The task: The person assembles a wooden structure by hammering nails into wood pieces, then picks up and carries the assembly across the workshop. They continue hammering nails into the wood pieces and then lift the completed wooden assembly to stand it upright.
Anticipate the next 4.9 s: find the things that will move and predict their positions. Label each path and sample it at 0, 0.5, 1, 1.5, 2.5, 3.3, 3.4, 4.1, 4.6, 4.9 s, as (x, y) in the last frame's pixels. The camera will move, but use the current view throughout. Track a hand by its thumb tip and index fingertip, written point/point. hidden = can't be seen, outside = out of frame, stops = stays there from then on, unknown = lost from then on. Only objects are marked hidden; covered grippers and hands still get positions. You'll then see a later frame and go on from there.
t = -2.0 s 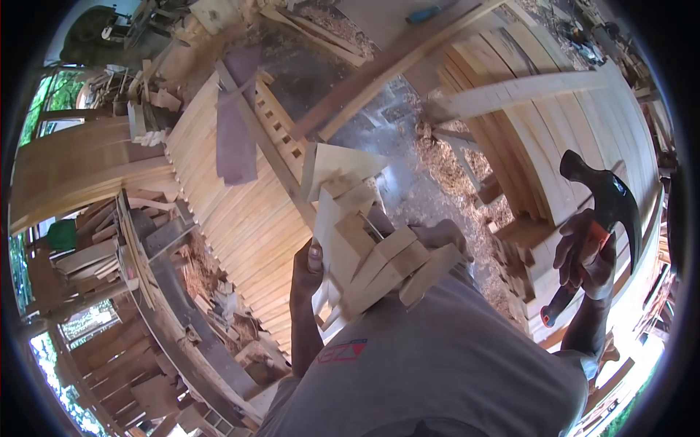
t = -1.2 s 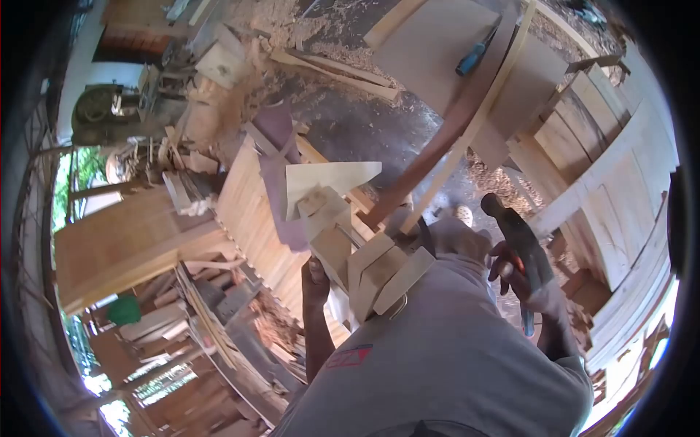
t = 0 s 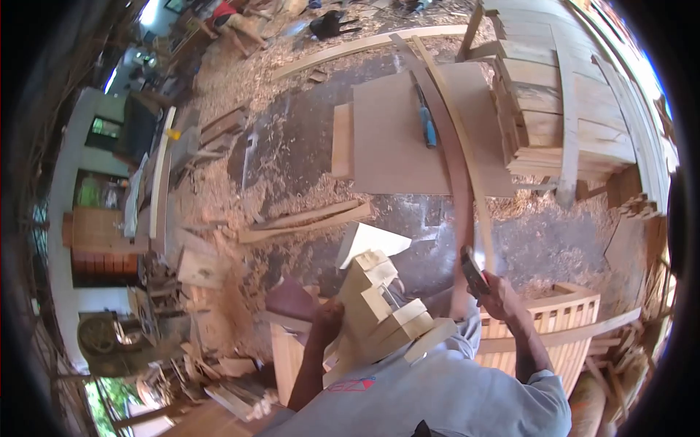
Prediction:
claw hammer with orange and blue handle: (479, 279) (385, 279) (310, 196) (273, 114) (236, 44) (247, 7) (253, 6) outside (270, 8) (269, 18)
assembly of pale tapered wood pieces: (374, 300) (299, 274) (269, 240) (230, 170) (224, 65) (240, 24) (243, 24) (264, 13) (264, 28) (265, 36)
left hand: (336, 301)/(342, 303) (264, 268)/(277, 267) (245, 240)/(253, 242) (211, 171)/(225, 175) (218, 76)/(224, 78) (236, 32)/(242, 36) (238, 30)/(243, 34) (263, 18)/(263, 22) (264, 31)/(265, 36) (264, 39)/(271, 44)
right hand: (473, 289)/(476, 284) (368, 279)/(372, 279) (294, 195)/(302, 203) (263, 119)/(272, 126) (235, 37)/(234, 53) (238, 10)/(246, 15) (243, 11)/(252, 13) outside/(276, 2) (266, 14)/(271, 15) (265, 23)/(270, 24)

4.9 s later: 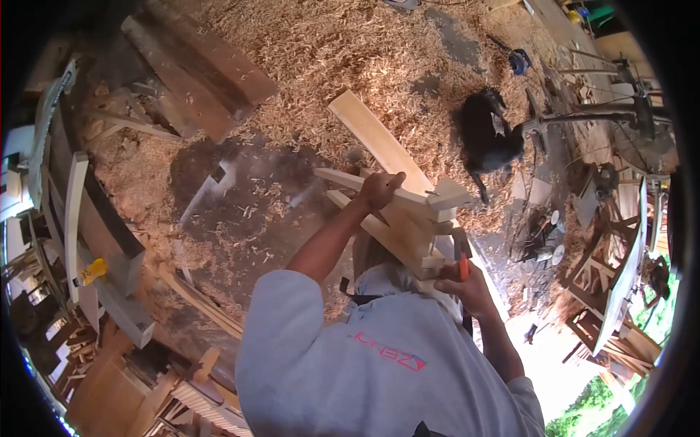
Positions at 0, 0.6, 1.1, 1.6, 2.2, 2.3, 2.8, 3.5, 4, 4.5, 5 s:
claw hammer with orange and blue handle: (464, 269) (474, 258) (447, 254) (425, 355) (410, 331) (411, 333) (363, 356) (399, 345) (408, 346) (409, 326) (411, 331)
assembly of pale tapered wood pieces: (407, 222) (426, 214) (421, 194) (391, 148) (418, 172) (427, 175) (420, 178) (418, 173) (418, 173) (422, 176) (415, 169)
left hand: (404, 175)/(397, 186) (447, 254)/(431, 220) (397, 211)/(395, 178) (373, 145)/(354, 123) (398, 185)/(391, 145) (410, 189)/(401, 145) (398, 193)/(393, 151) (406, 166)/(401, 146) (405, 181)/(383, 145) (405, 201)/(390, 161) (387, 161)/(404, 127)
right hand: (438, 285)/(442, 267) (457, 265)/(453, 254) (440, 248)/(427, 241) (421, 342)/(418, 344) (406, 325)/(401, 323) (407, 324)/(403, 321) (350, 352)/(350, 348) (392, 340)/(390, 337) (398, 338)/(394, 340) (387, 340)/(393, 337) (402, 336)/(400, 339)

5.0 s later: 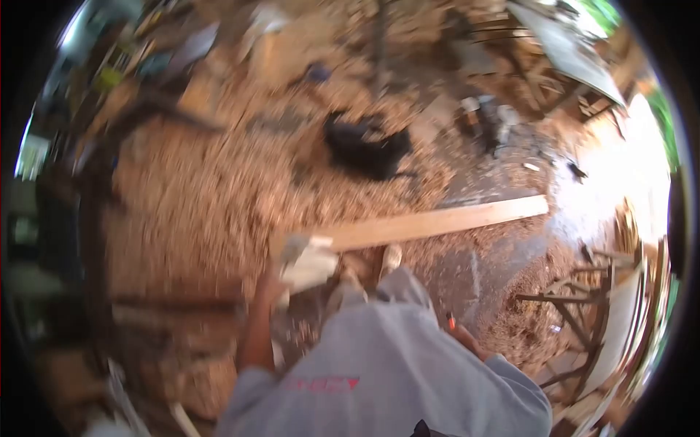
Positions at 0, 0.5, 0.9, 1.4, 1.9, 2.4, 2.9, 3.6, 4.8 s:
claw hammer with orange and blue handle: (452, 323) (463, 276) (364, 235) (322, 247) (318, 236) (332, 239) (335, 233) (336, 245) (364, 238)
assembly of pale tapered wood pieces: (308, 264) (305, 261) (305, 274) (288, 274) (294, 264) (292, 264) (298, 260) (299, 269) (322, 270)
left hand: (289, 282)/(277, 257) (289, 278)/(280, 258) (304, 280)/(293, 262) (283, 279)/(245, 270) (289, 278)/(271, 258) (284, 286)/(282, 271) (285, 279)/(281, 267) (293, 286)/(285, 277) (314, 293)/(289, 275)
right hand: (448, 334)/(450, 336) (457, 290)/(460, 290) (349, 252)/(348, 229) (321, 251)/(314, 244) (320, 246)/(316, 231) (321, 251)/(327, 235) (327, 247)/(332, 234) (328, 270)/(329, 244) (351, 255)/(351, 244)

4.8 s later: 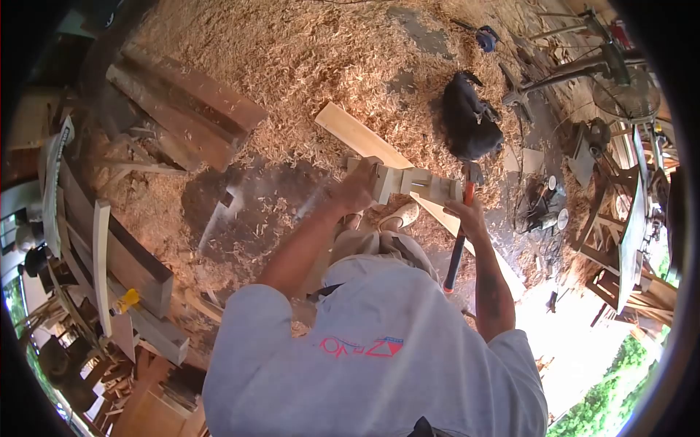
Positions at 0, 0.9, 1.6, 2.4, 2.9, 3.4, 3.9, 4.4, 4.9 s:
claw hammer with orange and blue handle: (468, 197) (442, 189) (442, 200) (463, 180) (456, 249) (382, 268) (429, 253) (434, 284) (441, 243)
assembly of pale tapered wood pieces: (410, 184) (391, 171) (398, 176) (418, 201) (414, 160) (434, 172) (449, 192) (448, 185) (432, 197)
left hand: (382, 196)/(376, 158) (360, 172)/(364, 149) (365, 137)/(371, 147) (440, 181)/(450, 138) (444, 124)/(446, 115) (470, 142)/(471, 135) (483, 165)/(484, 158) (476, 155)/(474, 147) (439, 151)/(434, 142)
right hand: (448, 199)/(449, 189) (424, 187)/(436, 190) (426, 202)/(437, 181) (450, 172)/(445, 167) (452, 237)/(452, 245) (385, 276)/(388, 267) (425, 265)/(426, 260) (425, 286)/(429, 285) (435, 227)/(437, 222)

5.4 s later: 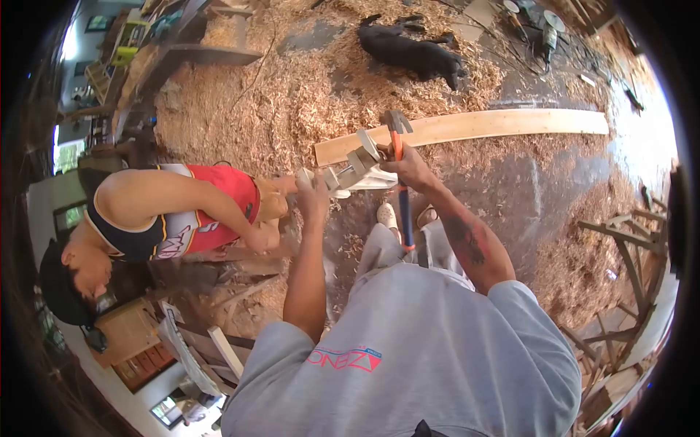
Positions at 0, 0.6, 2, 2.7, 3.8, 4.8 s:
claw hammer with orange and blue handle: (398, 151) (397, 151) (481, 142) (453, 105) (422, 164) (413, 167)
assembly of pale tapered wood pieces: (350, 172) (345, 182) (364, 178) (367, 175) (354, 179) (358, 188)
left hand: (317, 170)/(303, 177) (345, 205)/(303, 182) (368, 183)/(337, 160) (373, 194)/(342, 165) (363, 200)/(334, 171) (365, 209)/(336, 182)
right hand: (379, 165)/(380, 150) (382, 159)/(392, 158) (481, 133)/(473, 134) (443, 109)/(445, 105) (422, 160)/(425, 157) (420, 181)/(420, 178)

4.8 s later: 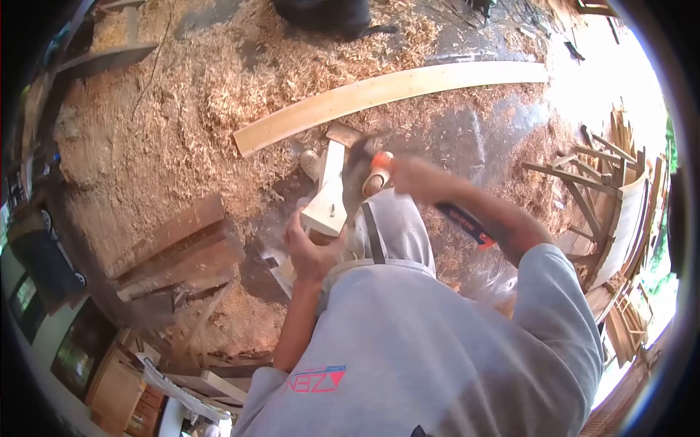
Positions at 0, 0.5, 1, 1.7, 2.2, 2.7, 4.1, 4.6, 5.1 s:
claw hammer with orange and blue handle: (388, 166) (382, 176) (368, 198) (424, 132) (445, 159) (441, 199) (474, 171) (458, 141) (458, 135)
assembly of pale tapered wood pieces: (327, 203) (313, 207) (323, 216) (319, 194) (320, 150) (337, 130) (399, 104) (390, 95) (361, 108)
left hand: (340, 224)/(300, 203) (325, 225)/(281, 213) (336, 230)/(291, 216) (333, 163)/(287, 141) (325, 81)/(279, 83) (301, 90)/(279, 89) (358, 70)/(365, 72) (356, 65)/(352, 68) (315, 86)/(313, 91)
right hand: (402, 184)/(398, 178) (392, 196)/(390, 189) (379, 205)/(377, 201) (420, 148)/(420, 145) (443, 170)/(448, 160) (427, 197)/(434, 202) (463, 171)/(467, 172) (465, 152)/(468, 152) (461, 144)/(462, 140)

